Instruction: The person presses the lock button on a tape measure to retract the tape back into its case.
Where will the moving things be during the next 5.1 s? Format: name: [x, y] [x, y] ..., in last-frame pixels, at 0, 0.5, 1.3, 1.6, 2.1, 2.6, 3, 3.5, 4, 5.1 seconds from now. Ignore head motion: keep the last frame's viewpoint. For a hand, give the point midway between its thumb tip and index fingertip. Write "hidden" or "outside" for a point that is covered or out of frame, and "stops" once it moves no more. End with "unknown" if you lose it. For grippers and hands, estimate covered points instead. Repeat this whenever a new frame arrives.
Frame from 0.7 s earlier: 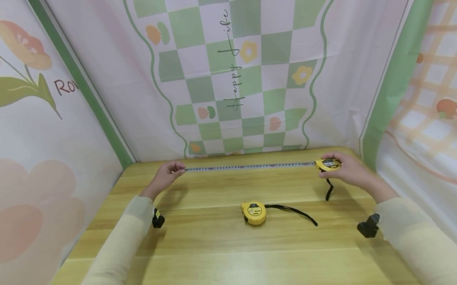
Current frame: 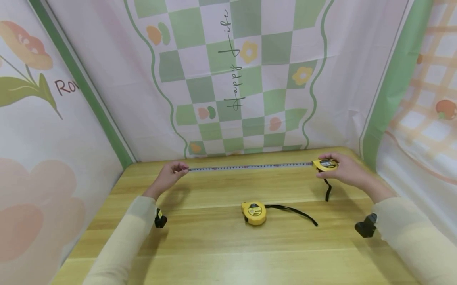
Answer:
yellow tape measure with dark label: [326, 165] [324, 165] [323, 165] [321, 165] [318, 164] [315, 165] [313, 164] [312, 165] [310, 165] [306, 165]
left hand: [198, 170] [200, 170] [202, 169] [203, 170] [204, 169] [207, 169] [207, 169] [208, 169] [209, 169] [213, 169]
right hand: [326, 166] [325, 166] [323, 166] [321, 166] [319, 166] [316, 166] [314, 166] [313, 166] [311, 166] [307, 166]

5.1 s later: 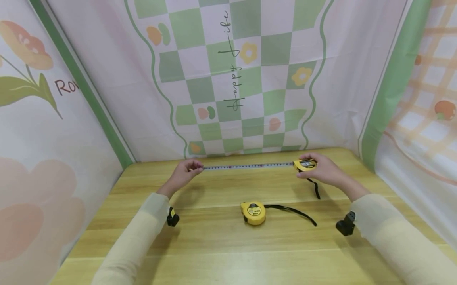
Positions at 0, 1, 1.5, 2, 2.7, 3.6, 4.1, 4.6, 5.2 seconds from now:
yellow tape measure with dark label: [306, 165] [301, 167] [300, 167] [298, 167] [294, 168] [290, 169] [286, 169] [283, 169] [281, 169]
left hand: [212, 169] [216, 170] [217, 170] [220, 171] [223, 171] [226, 172] [229, 172] [233, 172] [236, 172]
right hand: [306, 166] [302, 168] [301, 169] [299, 169] [295, 169] [291, 170] [288, 171] [285, 170] [283, 171]

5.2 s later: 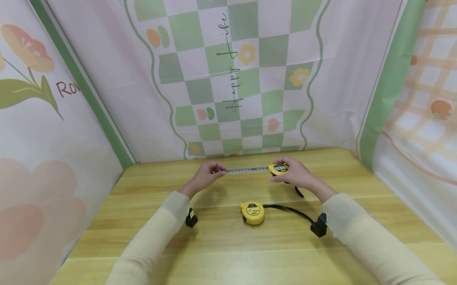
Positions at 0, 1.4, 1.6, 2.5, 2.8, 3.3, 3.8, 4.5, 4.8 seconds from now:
yellow tape measure with dark label: [279, 169] [273, 168] [272, 169] [267, 170] [266, 170] [264, 171] stops
left hand: [235, 172] [239, 172] [239, 172] [242, 173] [243, 173] [245, 174] [247, 174] stops
right hand: [281, 171] [275, 170] [274, 171] [270, 172] [269, 172] [267, 173] stops

